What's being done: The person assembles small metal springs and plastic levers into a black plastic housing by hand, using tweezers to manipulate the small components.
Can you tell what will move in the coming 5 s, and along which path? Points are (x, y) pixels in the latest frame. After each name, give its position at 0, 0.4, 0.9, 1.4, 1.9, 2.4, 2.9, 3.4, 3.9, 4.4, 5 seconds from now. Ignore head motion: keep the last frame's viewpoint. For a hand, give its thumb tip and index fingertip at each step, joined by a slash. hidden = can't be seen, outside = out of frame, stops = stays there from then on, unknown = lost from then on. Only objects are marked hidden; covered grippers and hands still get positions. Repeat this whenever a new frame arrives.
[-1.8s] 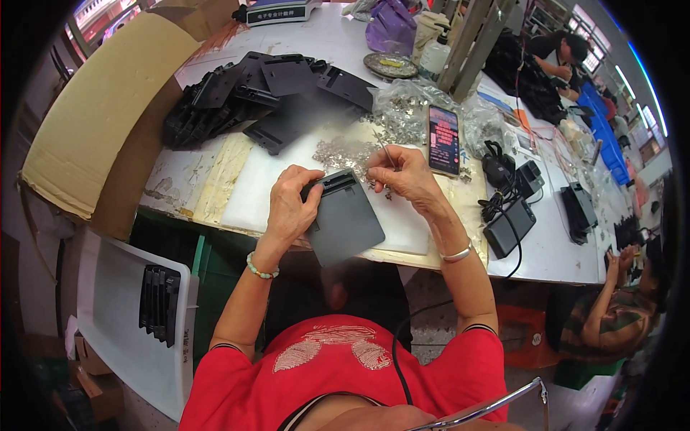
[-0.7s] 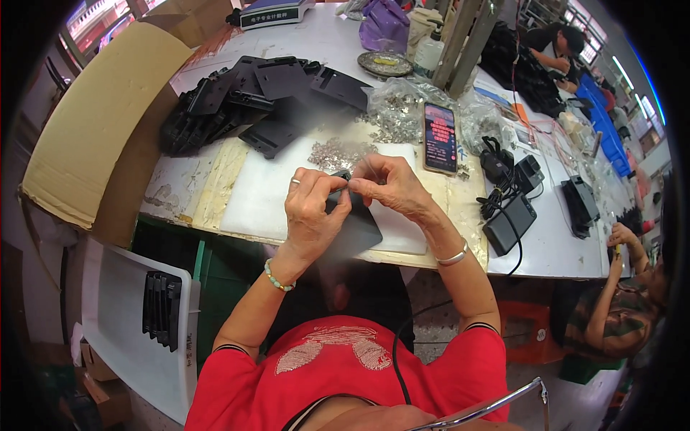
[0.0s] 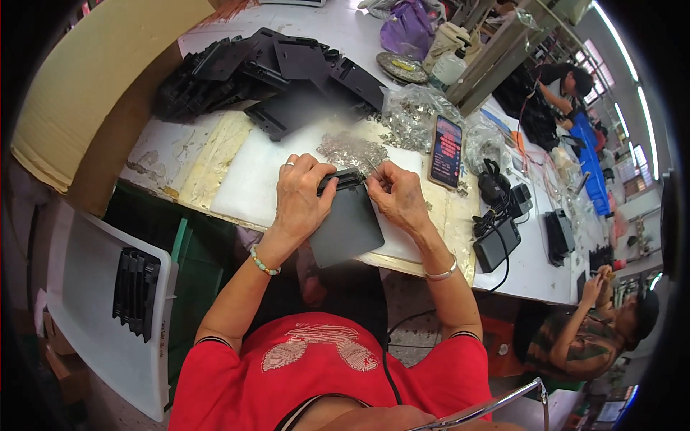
black plastic housing plate: (345, 219) (345, 219) (344, 220) (344, 220) (345, 220) (334, 224) (291, 199) (301, 194) stops
thin green-handled metal tool: (378, 178) (373, 175) (369, 174) (379, 169) (377, 169) (375, 183) (307, 175) (281, 196) (279, 200) (273, 198) (270, 199)
left hand: (333, 182)/(331, 172) (336, 183)/(334, 174) (336, 183)/(334, 177) (336, 184)/(334, 175) (333, 181)/(330, 174) (295, 197)/(292, 199) (262, 206)/(253, 185) (269, 200)/(267, 190) (273, 204)/(271, 192) (275, 211)/(270, 190) (273, 205)/(269, 189)
right hand: (369, 184)/(374, 187) (367, 183)/(373, 186) (368, 182)/(375, 185) (368, 180)/(374, 184) (370, 180)/(373, 190) (381, 185)/(374, 181) (320, 192)/(306, 174) (294, 203)/(280, 192) (300, 216)/(284, 188) (287, 218)/(287, 199) (292, 219)/(281, 199)

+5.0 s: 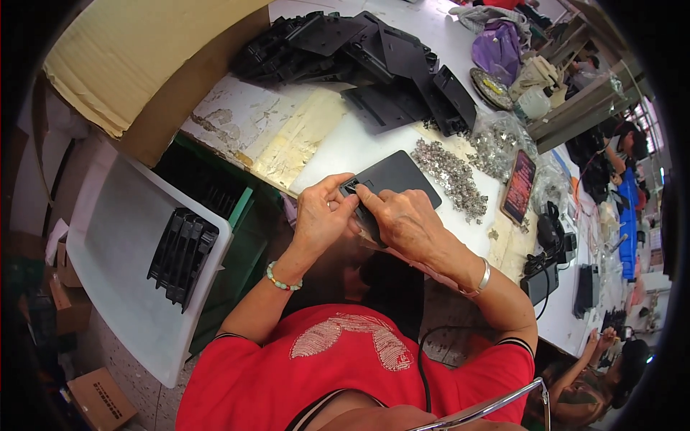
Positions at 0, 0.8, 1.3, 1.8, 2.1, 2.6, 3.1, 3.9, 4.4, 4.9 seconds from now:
black plastic housing plate: (390, 193) (395, 191) (391, 192) (391, 192) (392, 187) (387, 194) (393, 192) (409, 183) (402, 200) (397, 197)
thin green-handled metal tool: (357, 193) (355, 192) (360, 192) (359, 196) (356, 195) (400, 182) (445, 192) (453, 205) (464, 209) (409, 246)
left hand: (356, 199)/(353, 180) (351, 204)/(354, 177) (351, 199)/(354, 178) (353, 203)/(355, 181) (352, 205)/(354, 179) (351, 197)/(351, 175) (349, 193)/(353, 169) (370, 171)/(370, 131) (367, 165)/(380, 138) (332, 167)/(348, 151)
right hand: (375, 218)/(368, 195) (365, 218)/(360, 194) (376, 217)/(367, 185) (372, 218)/(367, 183) (373, 243)/(375, 208) (407, 202)/(401, 185) (441, 195)/(442, 191) (439, 218)/(443, 222) (448, 210)/(448, 221) (422, 242)/(419, 223)

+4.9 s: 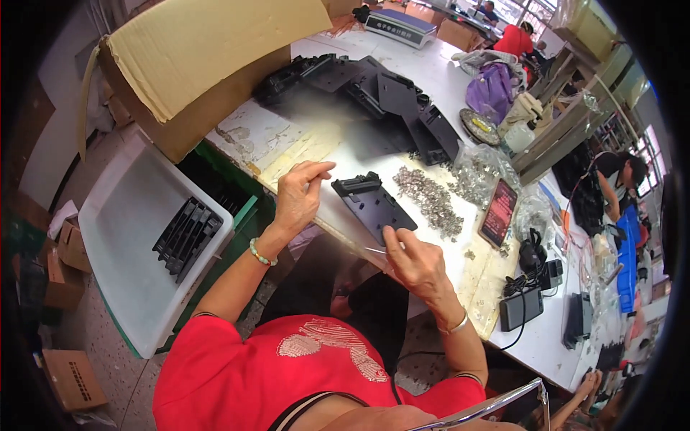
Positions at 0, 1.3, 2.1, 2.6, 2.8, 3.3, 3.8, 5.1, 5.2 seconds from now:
black plastic housing plate: (374, 208) (353, 218) (358, 218) (355, 218) (360, 216) (364, 215) stops
thin green-handled metal tool: (383, 252) (346, 169) (393, 151) (374, 149) (397, 144) (407, 146) (409, 150) (412, 149) (406, 149)
left hand: (324, 181)/(337, 169) (336, 217)/(329, 201) (342, 211)/(337, 195) (342, 210)/(339, 196) (340, 211)/(337, 195) (354, 204)/(350, 189) stops
right hand: (396, 251)/(391, 231) (333, 155)/(340, 196) (391, 133)/(384, 168) (367, 134)/(361, 170) (389, 129)/(377, 163) (401, 129)/(393, 163) (404, 133)/(391, 166) (400, 133)/(383, 167) (398, 134)/(382, 168)

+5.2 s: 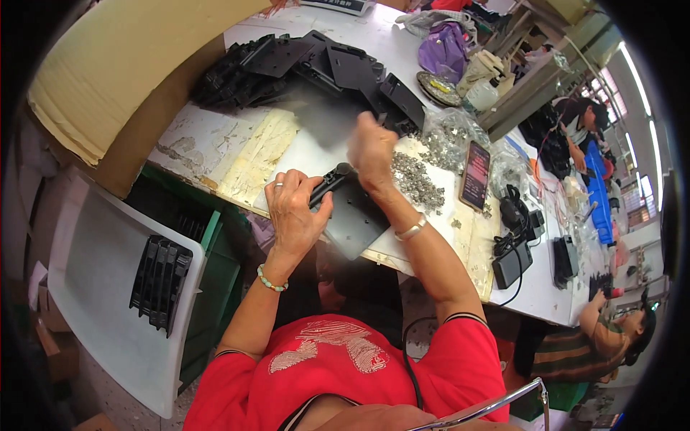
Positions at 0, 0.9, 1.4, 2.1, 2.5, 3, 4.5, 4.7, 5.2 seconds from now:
black plastic housing plate: (348, 211) (313, 197) (275, 176) (267, 162) stops
black plastic housing plate: (331, 119) (331, 119) (331, 119) (336, 115) (346, 138) (373, 190) (351, 216) stops
thin green-handled metal tool: (376, 129) (385, 182) (377, 182) (374, 182) (393, 166) (426, 180) (371, 178) (382, 173) (395, 199)
left hand: (327, 198)/(320, 184) (305, 176)/(311, 157) (267, 157)/(271, 146) (317, 149)/(325, 137) (308, 145)/(311, 135) (322, 203)/(334, 187) (346, 265)/(339, 234) (345, 263)/(342, 232) (355, 219)/(355, 211)
right hand: (365, 115)/(352, 154) (379, 184)/(380, 184) (376, 189)/(378, 185) (374, 191)/(377, 186) (385, 175)/(390, 171) (402, 177)/(390, 166) (380, 180)/(384, 178) (388, 176)/(393, 175) (369, 197)/(370, 204)

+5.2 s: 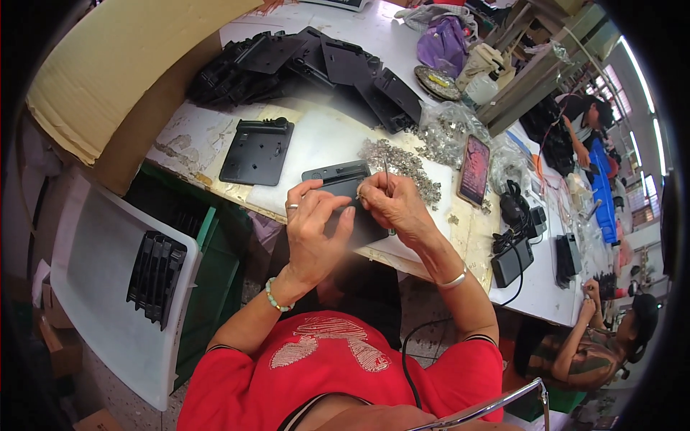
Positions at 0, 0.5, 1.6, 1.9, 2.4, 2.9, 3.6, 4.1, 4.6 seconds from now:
thin green-handled metal tool: (388, 192) (378, 196) (338, 169) (340, 163) (337, 165) (338, 163) (326, 189) stops
small metal spring contact: (359, 197) (346, 204) (322, 185) (324, 183) (321, 183) (319, 184) hidden hidden hidden
left hand: (347, 213)/(346, 204) (338, 211)/(333, 211) (322, 220)/(309, 190) (323, 220)/(310, 190) (325, 221)/(311, 191) (318, 219)/(309, 192) (309, 196)/(304, 179) stops
right hand: (361, 190)/(362, 197) (349, 204)/(352, 207) (326, 185)/(335, 187) (328, 186)/(335, 189) (324, 186)/(333, 190) (324, 176)/(330, 175) (348, 194)/(332, 188) (345, 194)/(337, 186) (343, 196)/(339, 189)

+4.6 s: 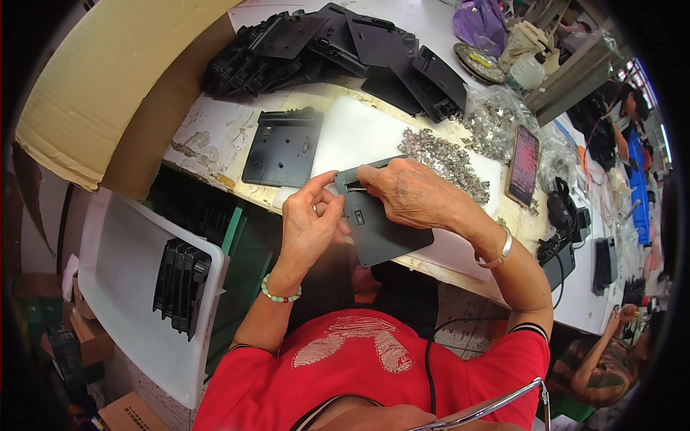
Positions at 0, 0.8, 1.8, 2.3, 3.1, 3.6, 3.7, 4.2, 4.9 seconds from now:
thin green-handled metal tool: (359, 190) hidden (453, 138) (452, 166) (467, 166) (474, 146) (485, 138) (487, 136) (486, 157)
right hand: (381, 197)/(377, 188) (370, 201)/(371, 197) (447, 151)/(452, 152) (426, 168)/(425, 168) (449, 178)/(449, 179) (466, 165)/(464, 160) (475, 154)/(472, 151) (480, 142)/(477, 139) (468, 134)/(469, 142)

